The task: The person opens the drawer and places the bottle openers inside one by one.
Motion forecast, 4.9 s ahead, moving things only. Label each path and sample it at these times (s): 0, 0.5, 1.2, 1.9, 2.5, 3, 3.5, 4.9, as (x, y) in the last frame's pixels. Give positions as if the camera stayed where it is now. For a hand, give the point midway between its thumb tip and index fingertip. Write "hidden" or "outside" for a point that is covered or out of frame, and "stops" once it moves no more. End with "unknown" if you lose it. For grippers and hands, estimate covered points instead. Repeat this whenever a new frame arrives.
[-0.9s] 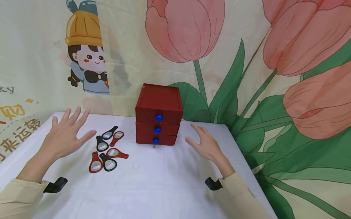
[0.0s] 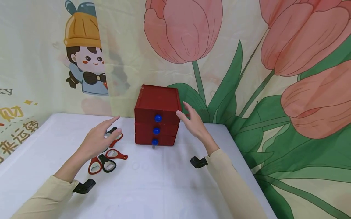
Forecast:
left hand: (119, 124) (133, 125) (153, 125) (159, 120) (158, 118) (158, 117) (158, 119) (158, 126)
right hand: (179, 106) (179, 99) (177, 99) (177, 101) stops

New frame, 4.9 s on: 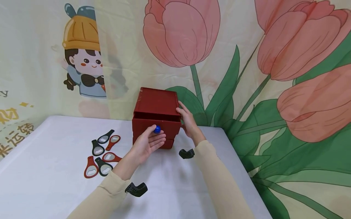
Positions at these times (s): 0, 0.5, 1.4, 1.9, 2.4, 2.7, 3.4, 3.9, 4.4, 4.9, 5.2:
red drawer with blue knob: (156, 124) (156, 126) (157, 129) (156, 130) stops
left hand: (157, 128) (157, 131) (157, 136) (157, 137) (156, 140) (157, 140) (156, 142) (156, 142) (148, 145) (127, 146) (109, 145)

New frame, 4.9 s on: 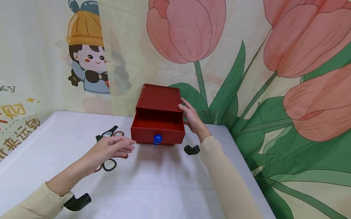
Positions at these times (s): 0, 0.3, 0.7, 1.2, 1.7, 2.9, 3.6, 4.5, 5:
red bottle opener: (98, 169) (98, 169) (98, 169) (98, 169) (95, 165) (88, 166) (87, 165) (89, 154) (103, 133)
left hand: (130, 143) (112, 142) (102, 147) (96, 158) (93, 166) (90, 168) (90, 167) (93, 155) (105, 135)

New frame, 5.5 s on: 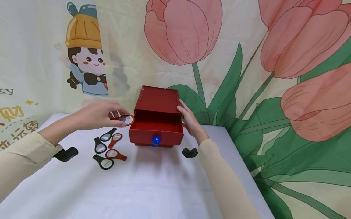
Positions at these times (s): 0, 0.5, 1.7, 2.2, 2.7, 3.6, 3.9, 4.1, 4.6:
red bottle opener: (123, 119) (140, 116) (168, 126) (170, 129) stops
left hand: (125, 122) (141, 118) (169, 127) (171, 131) (170, 130) (125, 119) (116, 130) (111, 137) (106, 153)

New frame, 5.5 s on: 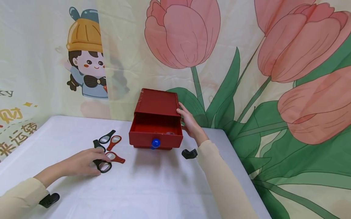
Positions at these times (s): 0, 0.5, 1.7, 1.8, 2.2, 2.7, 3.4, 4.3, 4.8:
dark green bottle opener: (103, 165) (102, 167) (101, 138) (101, 133) (113, 120) (133, 116) (152, 122) (152, 130) (151, 132)
left hand: (104, 170) (104, 171) (104, 140) (105, 136) (115, 123) (134, 118) (153, 124) (153, 131) (152, 132)

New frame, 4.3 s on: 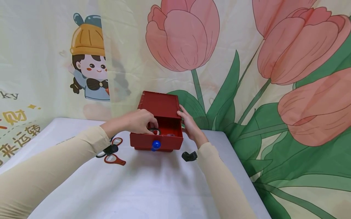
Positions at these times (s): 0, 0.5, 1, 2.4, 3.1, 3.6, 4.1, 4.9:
left hand: (153, 133) (153, 133) (151, 127) (129, 146) (149, 149) (156, 145) (156, 141) (157, 134)

